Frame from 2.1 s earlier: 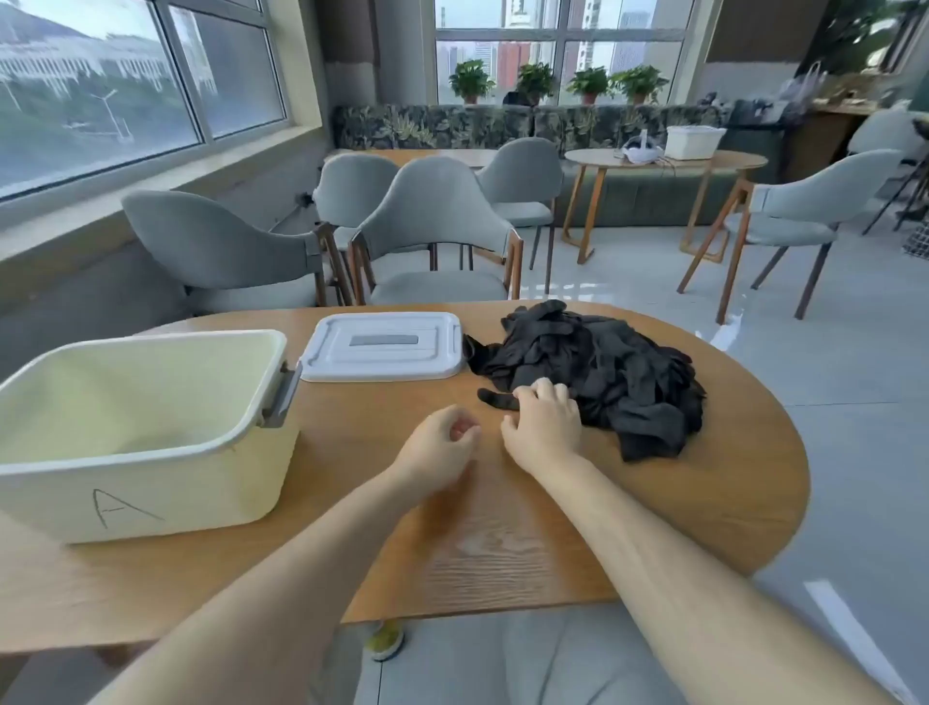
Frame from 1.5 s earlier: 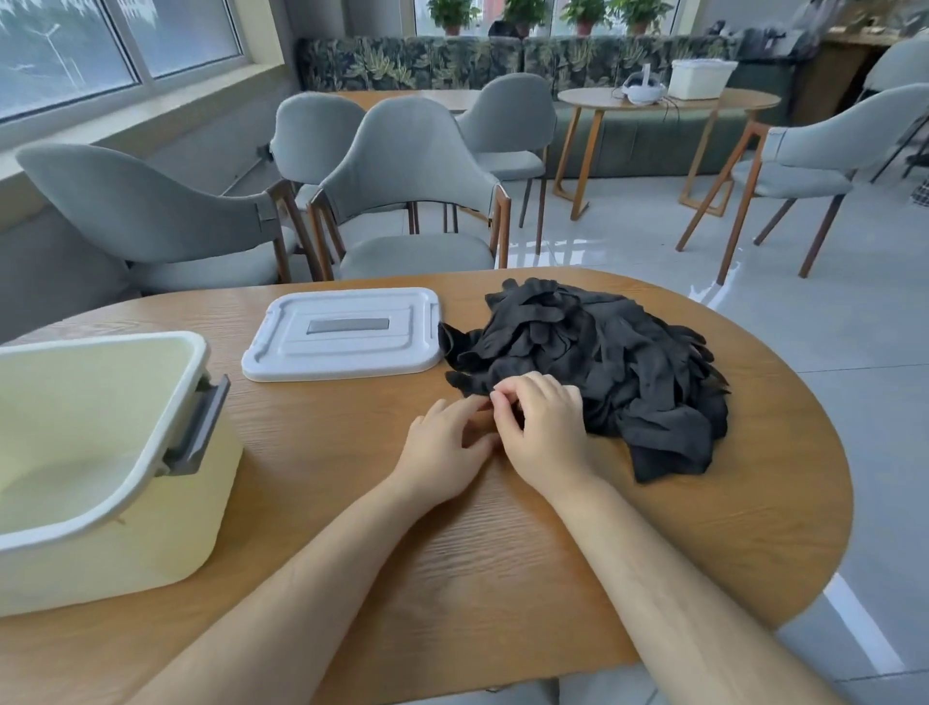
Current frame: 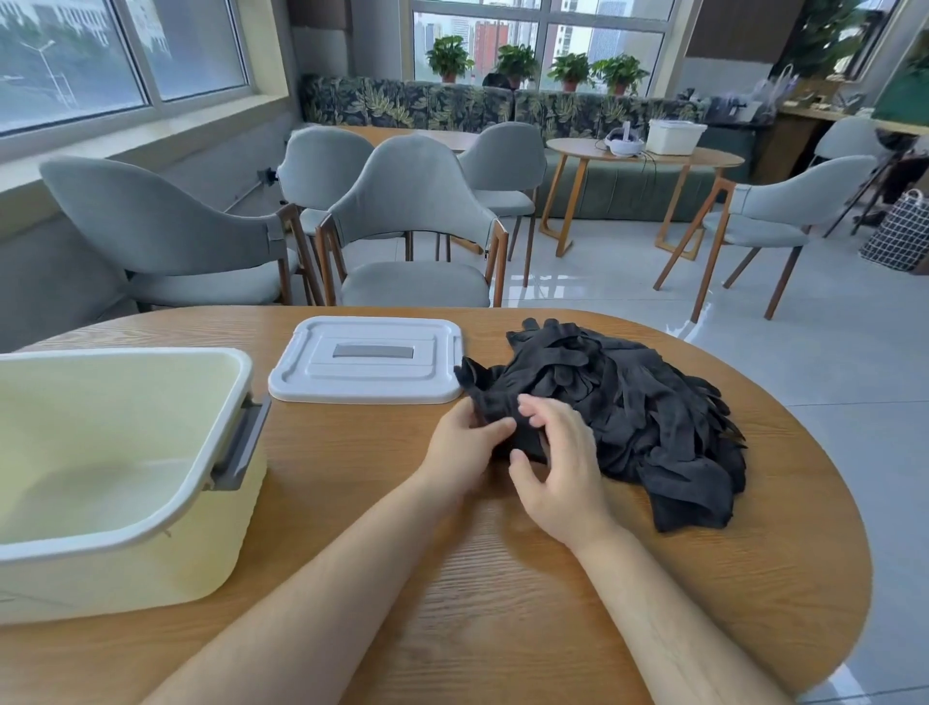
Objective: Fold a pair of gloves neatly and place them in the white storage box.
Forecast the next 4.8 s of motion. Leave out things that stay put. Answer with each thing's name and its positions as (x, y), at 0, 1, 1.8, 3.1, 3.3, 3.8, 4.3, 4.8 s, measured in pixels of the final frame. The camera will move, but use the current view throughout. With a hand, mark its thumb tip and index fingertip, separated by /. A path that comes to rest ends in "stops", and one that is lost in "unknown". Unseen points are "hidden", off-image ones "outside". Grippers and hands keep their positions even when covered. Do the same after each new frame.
black knit glove: (501, 407) (397, 461) (418, 522) (348, 589) stops
black knit glove: hidden hidden hidden (522, 328) (497, 321) (547, 308) (385, 485) (393, 511)
left hand: (510, 424)/(512, 406) (404, 439)/(406, 424) (442, 506)/(431, 445) (413, 482)/(419, 475) (453, 457)/(474, 487) (430, 465)/(442, 472) (393, 570)/(394, 511) (392, 615)/(345, 541)
right hand: (516, 449)/(519, 402) (418, 505)/(417, 509) (440, 524)/(433, 471) (546, 289)/(557, 299) (515, 330)/(517, 308) (540, 322)/(539, 313) (419, 533)/(403, 510) (433, 568)/(400, 557)

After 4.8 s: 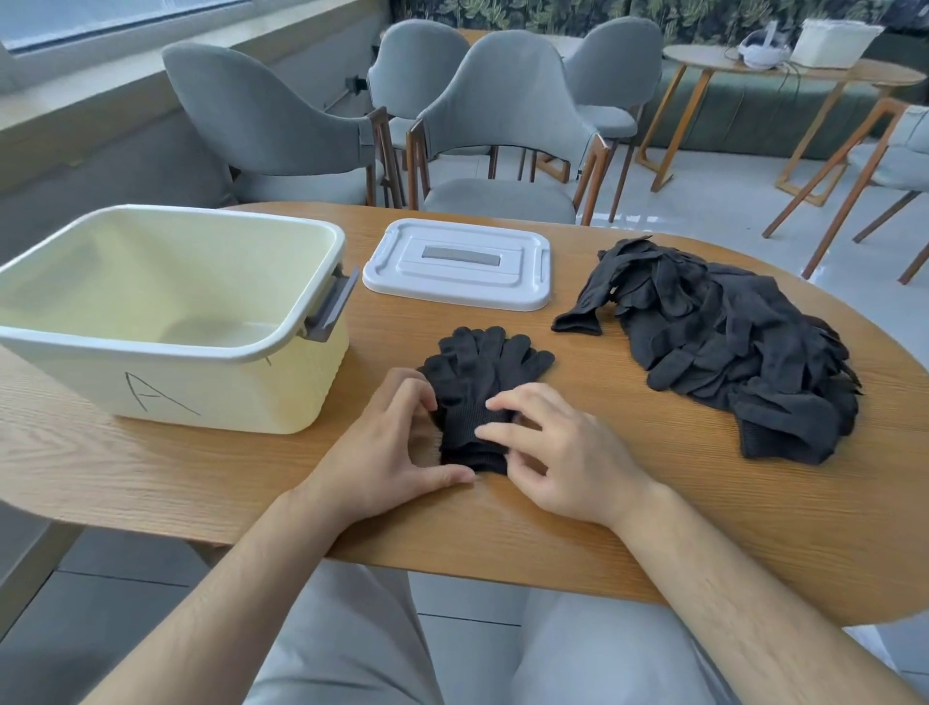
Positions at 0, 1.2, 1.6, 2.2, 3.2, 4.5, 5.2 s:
black knit glove: (472, 429) (472, 429) (472, 429) (472, 429) (472, 429) (477, 396) (475, 404)
left hand: (472, 475)/(434, 409) (423, 353)/(425, 346) (487, 423)/(461, 400) (487, 426)/(458, 406) (505, 416)/(476, 358) (458, 316)/(457, 321) (499, 373)/(475, 331)
right hand: (511, 446)/(481, 432) (485, 466)/(485, 460) (465, 333)/(476, 337) (444, 315)/(447, 320) (461, 317)/(464, 315) (502, 328)/(504, 332) (508, 336)/(523, 337)

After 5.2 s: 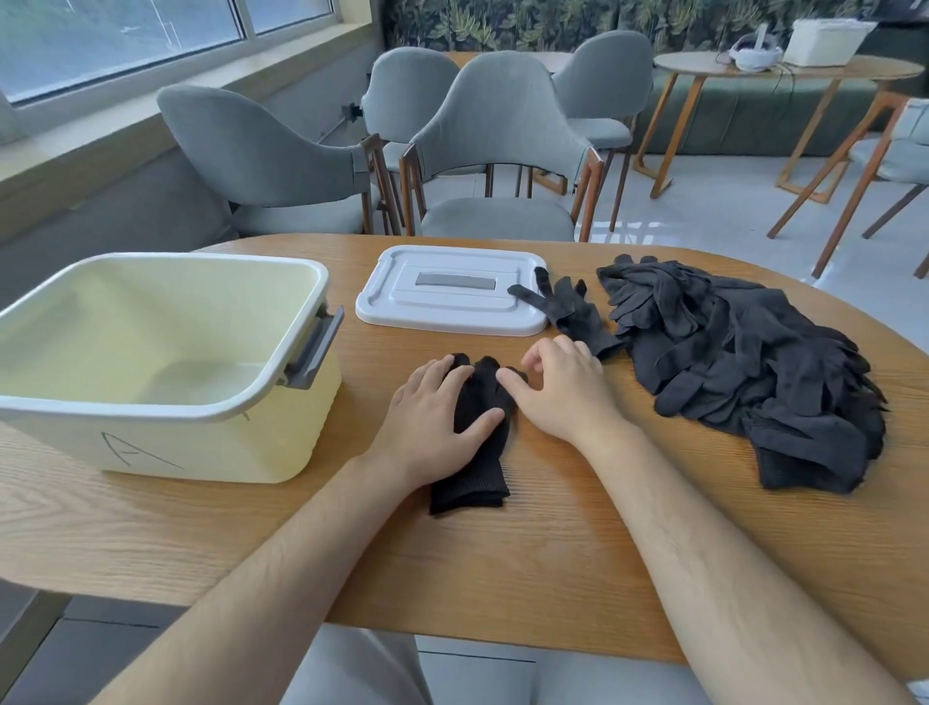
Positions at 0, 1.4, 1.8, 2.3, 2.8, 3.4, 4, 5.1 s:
black knit glove: (476, 443) (476, 443) (477, 420) (476, 412) (478, 408) (474, 404) (480, 414) (491, 404)
black knit glove: (479, 424) (462, 420) (478, 410) (477, 405) (479, 403) (474, 397) (479, 408) (492, 401)
left hand: (497, 407)/(471, 362) (487, 482)/(480, 408) (505, 464)/(491, 398) (483, 466)/(476, 430) (467, 418)/(462, 383) (462, 438)/(468, 408) (462, 404)/(463, 405) (473, 426)/(476, 395)
right hand: (505, 366)/(522, 365) (458, 366)/(445, 338) (507, 453)/(502, 430) (498, 447)/(494, 425) (494, 411)/(497, 396) (494, 425)/(489, 408) (495, 414)/(494, 406) (510, 393)/(505, 391)

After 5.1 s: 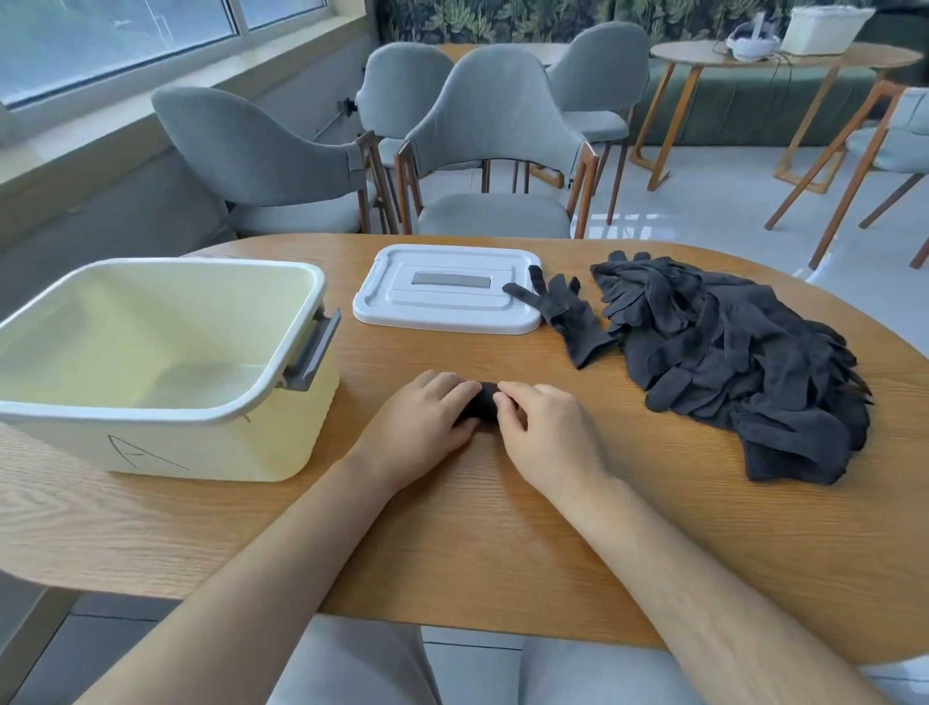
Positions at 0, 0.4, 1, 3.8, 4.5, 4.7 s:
black knit glove: (485, 403) (517, 351) (405, 267) (178, 397) stops
black knit glove: (485, 400) (519, 348) (408, 261) (181, 394) stops
left hand: (468, 424)/(470, 394) (493, 381)/(491, 362) (368, 283)/(386, 297) (173, 285)/(189, 299) (528, 344)/(524, 353) (520, 361)/(521, 363)
right hand: (503, 392)/(498, 389) (511, 347)/(523, 328) (422, 258)/(429, 210) (196, 272)/(213, 290) (555, 354)/(550, 358) (562, 370)/(568, 354)

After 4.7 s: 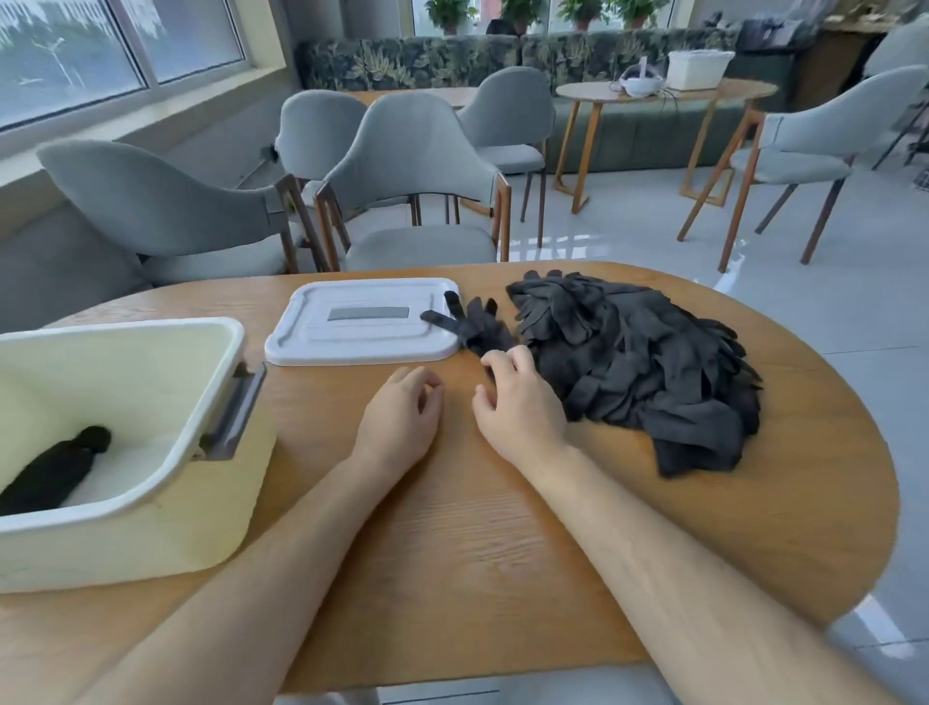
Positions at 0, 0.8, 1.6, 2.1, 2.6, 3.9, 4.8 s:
black knit glove: (482, 330) (428, 417) (416, 447) stops
black knit glove: hidden hidden hidden (541, 310) (537, 322) (442, 341) (405, 428)
left hand: (438, 385)/(441, 388) (393, 394)/(385, 392) (428, 419)/(437, 399) (447, 440)/(448, 416) (455, 436)/(456, 413) (379, 369)/(366, 373) (401, 499)/(379, 454)
right hand: (482, 390)/(487, 373) (414, 458)/(426, 472) (481, 405)/(473, 387) (551, 305)/(563, 286) (560, 309)/(556, 319) (437, 295)/(432, 284) (420, 466)/(410, 453)

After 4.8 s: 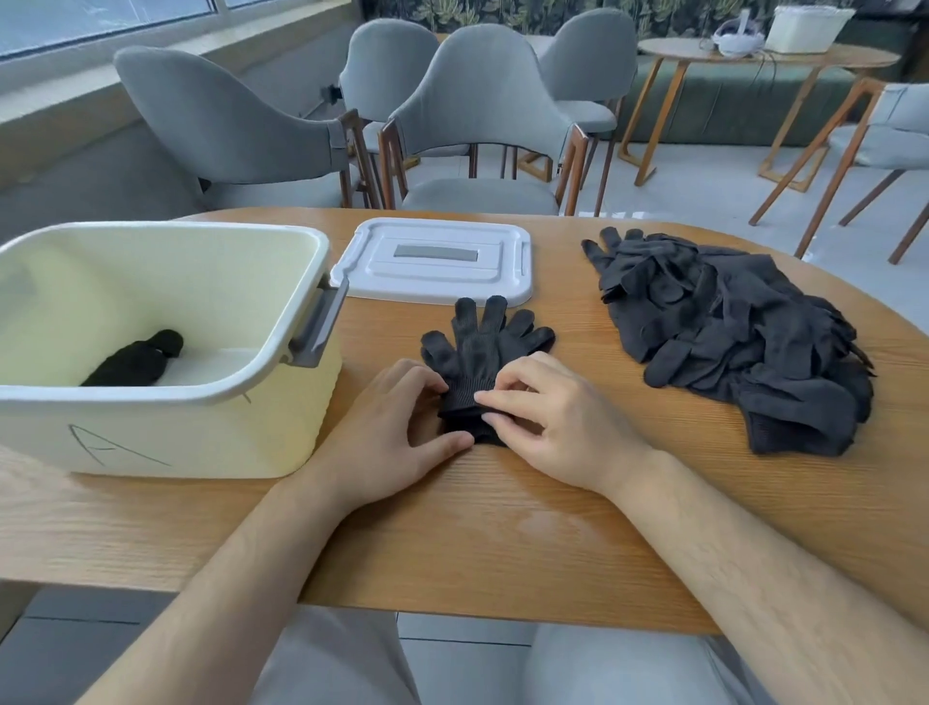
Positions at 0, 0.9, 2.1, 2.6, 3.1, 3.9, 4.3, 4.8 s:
black knit glove: (467, 407) (467, 407) (467, 407) (467, 407) (467, 407) (490, 388) stops
black knit glove: (479, 366) (484, 367) (490, 368) (498, 363) (497, 371) (491, 375) stops
left hand: (470, 437)/(447, 392) (465, 433)/(450, 424) (473, 429)/(471, 411) (479, 375)/(476, 333) (489, 358)/(494, 327) (485, 306)/(502, 291) (479, 309)/(487, 305) (491, 306)/(496, 308)
right hand: (491, 408)/(481, 393) (499, 417)/(491, 404) (488, 435)/(490, 421) (495, 426)/(497, 433) (509, 373)/(508, 384) (523, 324)/(514, 298) (513, 316)/(508, 296) (515, 316)/(508, 294)

